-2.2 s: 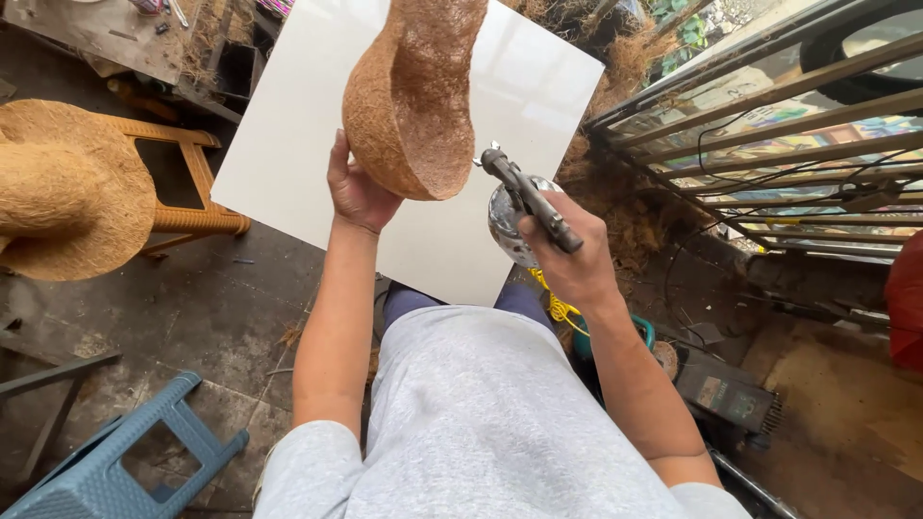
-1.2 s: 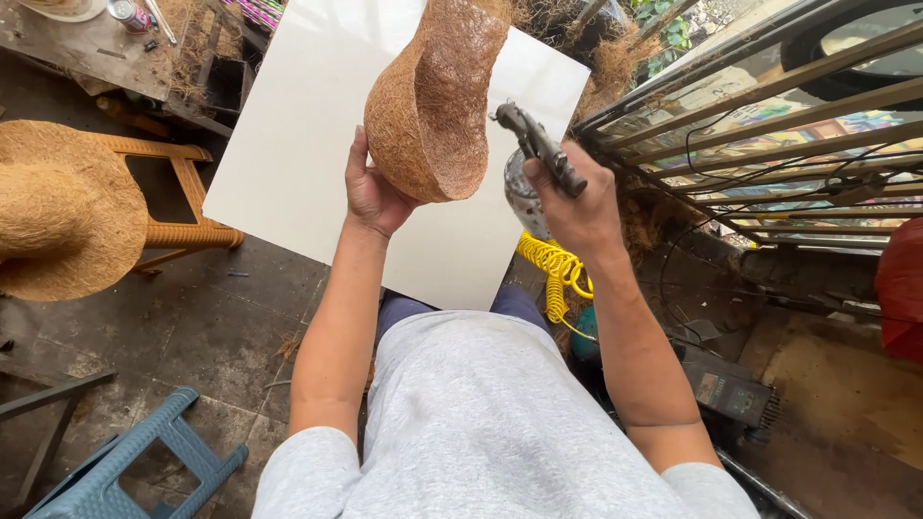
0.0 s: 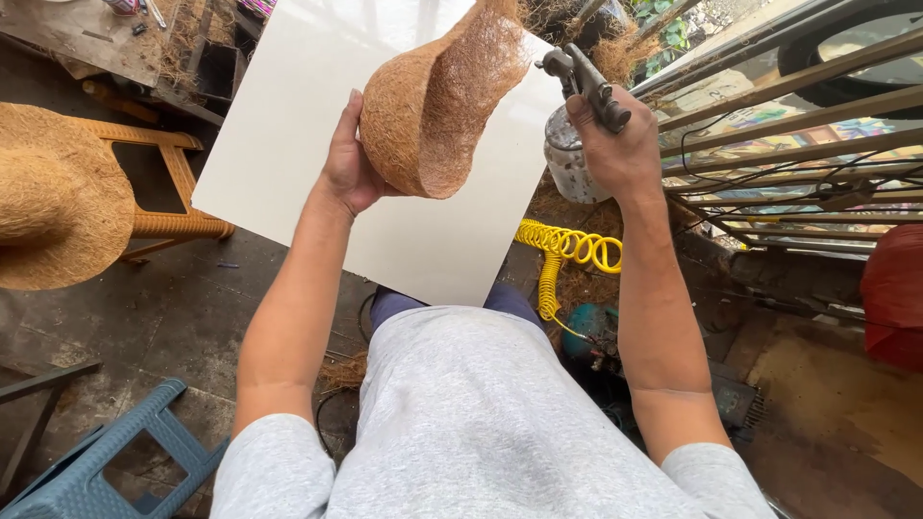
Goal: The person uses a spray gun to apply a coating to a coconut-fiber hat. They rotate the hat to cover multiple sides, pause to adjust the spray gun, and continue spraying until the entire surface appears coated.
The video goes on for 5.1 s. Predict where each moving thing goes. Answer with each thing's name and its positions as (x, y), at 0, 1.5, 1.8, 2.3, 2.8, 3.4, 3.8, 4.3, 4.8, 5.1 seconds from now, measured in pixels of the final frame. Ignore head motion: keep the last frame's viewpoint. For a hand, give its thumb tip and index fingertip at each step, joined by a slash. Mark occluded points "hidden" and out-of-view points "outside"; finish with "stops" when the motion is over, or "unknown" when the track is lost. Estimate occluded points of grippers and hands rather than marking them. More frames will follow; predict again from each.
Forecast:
coconut-fiber cap: (433, 107) (443, 111) (428, 107) (463, 116) (428, 182) (418, 158) (411, 120) (418, 118) stops
metal spray gun: (580, 123) (571, 154) (573, 166) (547, 163) (528, 164) (537, 194) (509, 204) (515, 203) (528, 192) (528, 198)
left hand: (352, 92)/(412, 103) (374, 110)/(414, 104) (348, 129)/(418, 126) (411, 188)/(427, 156) (394, 193)/(438, 176) (353, 152)/(387, 132) (359, 126)/(369, 86) (366, 123)/(374, 84) (370, 123)/(382, 85) (358, 123)/(378, 95)
right hand: (567, 100)/(594, 129) (556, 138)/(582, 166) (582, 150)/(584, 133) (534, 152)/(540, 166) (513, 182)/(524, 170) (534, 197)/(537, 199) (499, 205)/(519, 224) (506, 204)/(533, 223) (516, 192)/(547, 215) (518, 190)/(537, 209)

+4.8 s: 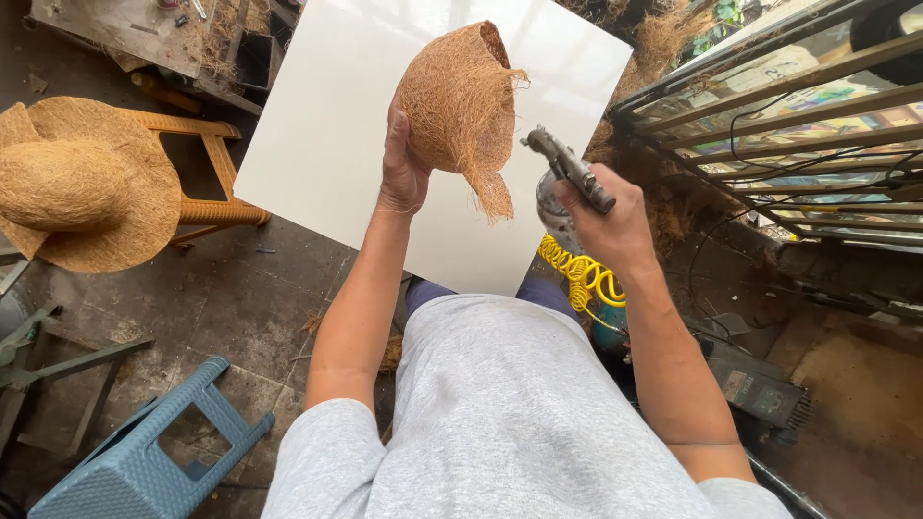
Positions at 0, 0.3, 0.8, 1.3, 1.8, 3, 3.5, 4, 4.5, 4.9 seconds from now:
coconut-fiber cap: (456, 107) (458, 103) (471, 102) (461, 98) (447, 111) (437, 190) (417, 184) stops
metal spray gun: (565, 183) (566, 189) (563, 179) (569, 194) (555, 206) (580, 290) (505, 330) (432, 353) (449, 369) (470, 375)
left hand: (405, 113)/(417, 73) (392, 113)/(412, 83) (407, 113)/(441, 93) (393, 109)/(431, 93) (377, 122)/(417, 105) (462, 199)/(408, 157) (455, 201)/(408, 149) (277, 298)/(236, 259) (281, 331)/(263, 316) (295, 320)/(279, 307)
right hand: (553, 184)/(585, 207) (556, 181)/(575, 201) (558, 179)/(577, 196) (560, 194)/(582, 212) (551, 204)/(560, 211) (584, 287)/(576, 279) (510, 326)/(506, 313) (435, 356)/(438, 345) (449, 368)/(446, 365) (470, 375)/(469, 372)

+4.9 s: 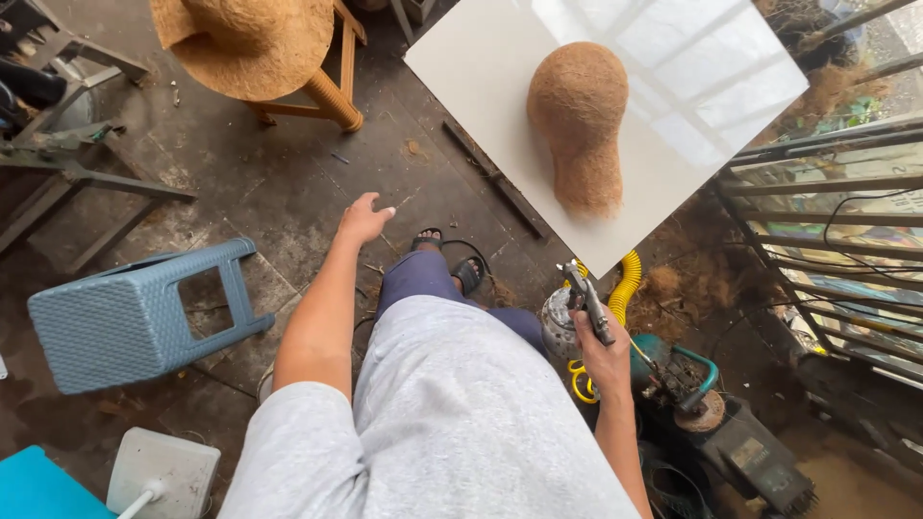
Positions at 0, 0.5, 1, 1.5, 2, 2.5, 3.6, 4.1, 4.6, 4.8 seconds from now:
metal spray gun: (575, 308) (576, 301) (557, 278) (555, 266) (552, 254) (589, 240) (645, 212) (656, 211) stops
left hand: (390, 209)/(374, 194) (361, 173)/(344, 161) (302, 79)/(274, 55) (246, 34)/outside unknown
right hand: (579, 306)/(571, 306) (578, 300)/(568, 302) (560, 282)/(555, 280) (556, 271)/(555, 263) (553, 263)/(548, 262) (599, 254)/(587, 254) (658, 225)/(642, 224) (666, 226)/(650, 224) (660, 219)/(645, 215) (661, 220)/(645, 215)

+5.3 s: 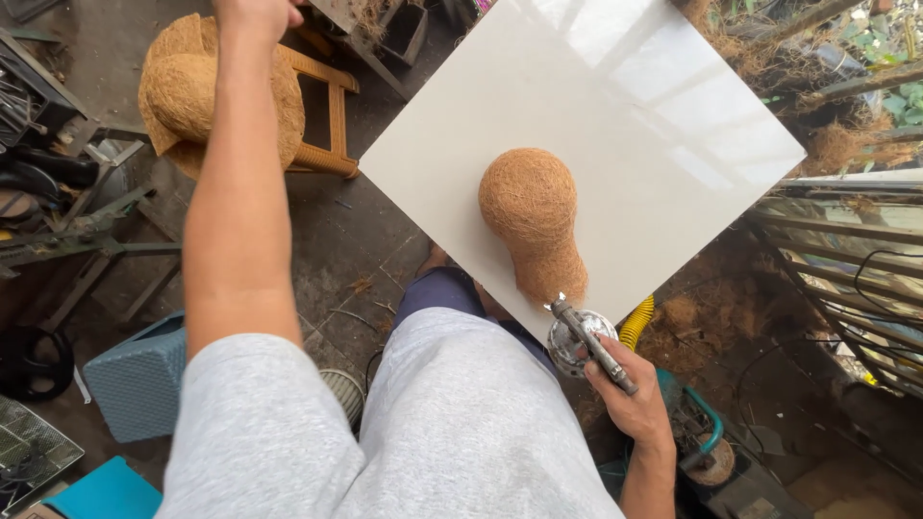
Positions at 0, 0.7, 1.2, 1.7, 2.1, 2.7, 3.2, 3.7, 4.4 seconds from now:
metal spray gun: (584, 345) (579, 342) (603, 332) (585, 339) (586, 335) (579, 328) (566, 317) (553, 318) (562, 318)
left hand: (274, 5)/(295, 10) (294, 19)/(296, 30) (512, 239)/(542, 162) (501, 238)/(555, 170) (488, 225)/(558, 174) (489, 237)/(529, 159) (486, 243)/(510, 162) (484, 249)/(514, 174) (500, 229)/(517, 157)
right hand: (587, 364)/(578, 353) (581, 361)/(572, 354) (614, 338)/(598, 336) (594, 348)/(582, 345) (593, 343)/(582, 340) (588, 335)/(582, 324) (574, 321)/(566, 322) (559, 325)/(552, 324) (567, 325)/(559, 324)

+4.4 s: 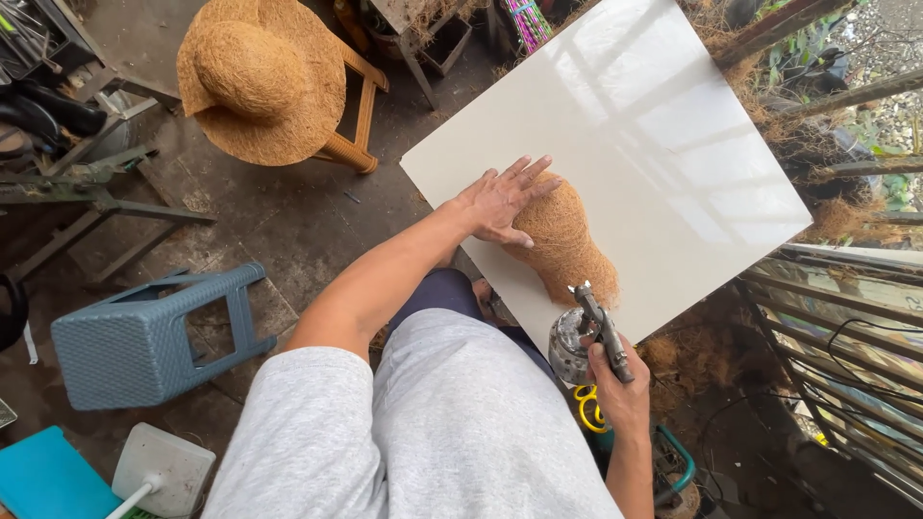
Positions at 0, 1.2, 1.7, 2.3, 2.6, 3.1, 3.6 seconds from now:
left hand: (529, 243)/(558, 178) (512, 259)/(566, 199) (509, 259)/(568, 204) (511, 260)/(569, 205) (511, 261)/(567, 204) (536, 173)/(545, 111) (527, 262)/(565, 198)

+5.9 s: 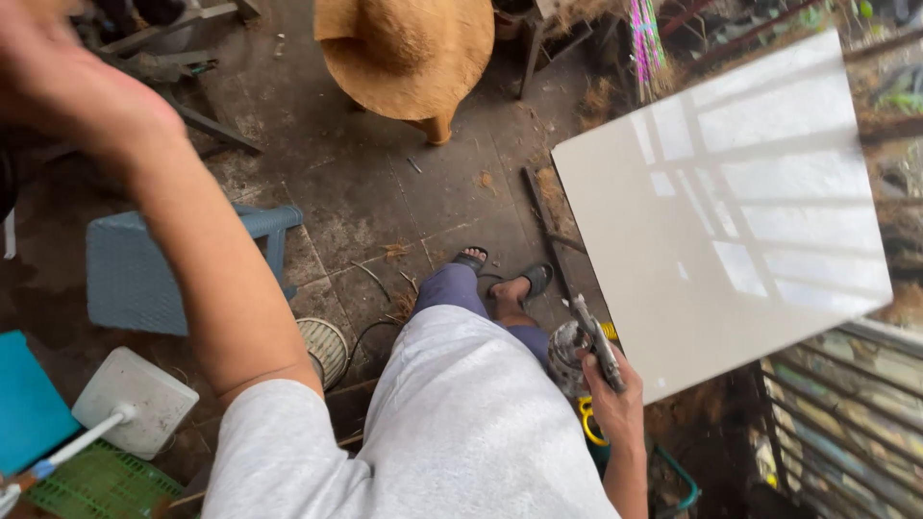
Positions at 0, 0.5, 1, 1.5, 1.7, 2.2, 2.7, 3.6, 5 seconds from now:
coconut-fiber cap: hidden (587, 93) (658, 164) (685, 188) (693, 191) (706, 201) (715, 208) (668, 217) (684, 214)
metal spray gun: (584, 347) (594, 346) (644, 325) (662, 326) (678, 334) (695, 340) (694, 345) (647, 336) (679, 360)
left hand: (4, 11)/outside (553, 170)/(492, 91) (592, 215)/(607, 124) (602, 227)/(631, 144) (604, 232)/(637, 150) (607, 229)/(662, 167) (615, 227)/(667, 163) (609, 238)/(603, 145) (605, 207)/(649, 222)
right hand: (588, 355)/(579, 356) (600, 354)/(588, 350) (645, 334)/(639, 327) (669, 329)/(652, 334) (692, 336)/(669, 346) (708, 335)/(682, 351) (707, 340)/(683, 356) (646, 331)/(638, 350) (684, 357)/(669, 373)

